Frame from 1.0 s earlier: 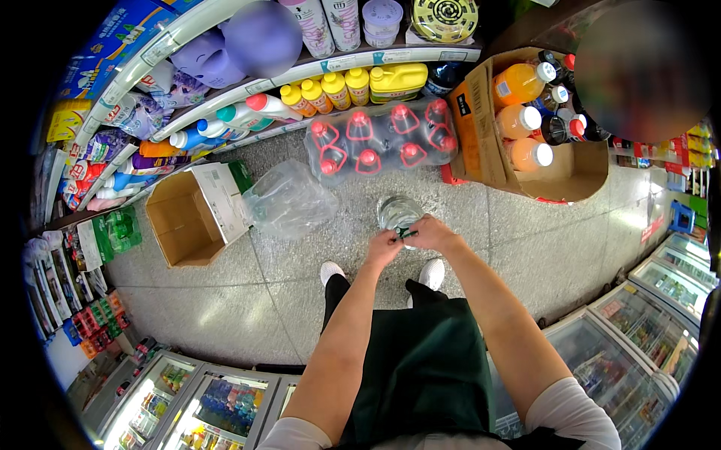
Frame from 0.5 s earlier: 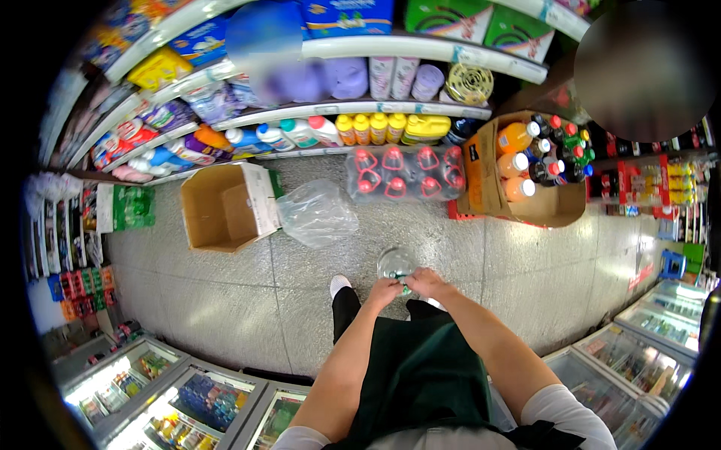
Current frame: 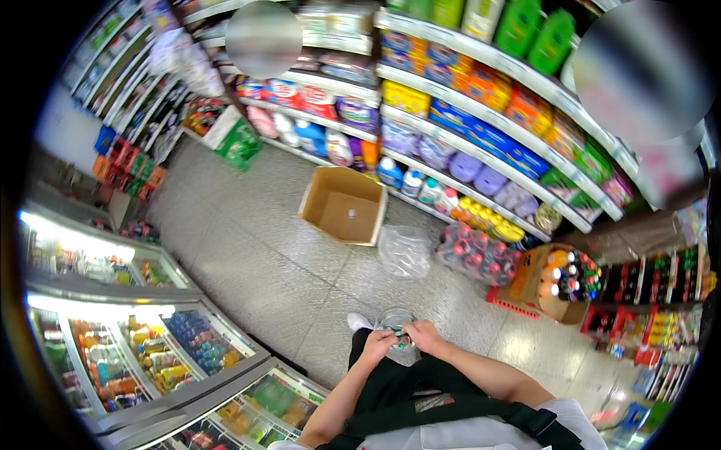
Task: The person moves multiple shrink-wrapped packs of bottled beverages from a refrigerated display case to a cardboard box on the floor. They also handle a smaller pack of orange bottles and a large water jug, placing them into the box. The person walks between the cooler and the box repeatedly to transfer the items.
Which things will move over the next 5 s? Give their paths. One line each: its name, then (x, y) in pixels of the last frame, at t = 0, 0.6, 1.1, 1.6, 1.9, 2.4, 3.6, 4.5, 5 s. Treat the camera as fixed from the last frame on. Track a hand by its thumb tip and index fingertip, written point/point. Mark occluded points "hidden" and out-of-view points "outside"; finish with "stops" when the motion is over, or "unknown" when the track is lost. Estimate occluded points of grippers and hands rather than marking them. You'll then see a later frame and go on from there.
large clear water jug with green handle: (399, 335) (262, 274) (177, 201) (146, 157) (136, 135) (143, 99) (211, 20) outside (278, 5)
left hand: (397, 340)/(395, 345) (236, 264)/(238, 269) (151, 188)/(151, 192) (130, 143)/(130, 144) (125, 122)/(125, 123) (136, 86)/(134, 88) (208, 8)/(206, 9) outside outside
right hand: (405, 325)/(405, 337) (237, 247)/(247, 261) (152, 178)/(161, 186) (133, 135)/(136, 142) (127, 115)/(129, 120) (137, 80)/(138, 85) (211, 5)/(208, 10) outside outside

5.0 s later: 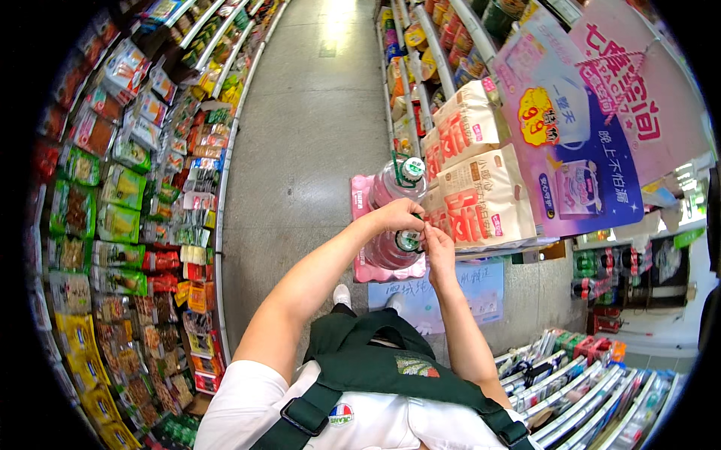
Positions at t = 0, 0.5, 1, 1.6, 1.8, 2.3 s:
large clear water jug with green handle: (395, 246) (404, 240) (396, 244) (384, 236) stops
left hand: (421, 229)/(414, 229) (407, 255)/(409, 214) (404, 255)/(402, 216) (439, 329)/(426, 313) (481, 342)/(474, 326) (530, 313)/(526, 300)
right hand: (427, 225)/(420, 236) (440, 233)/(427, 240) (421, 268)/(417, 264) (479, 346)/(476, 344) (504, 360)/(502, 358) (518, 359)/(514, 360)

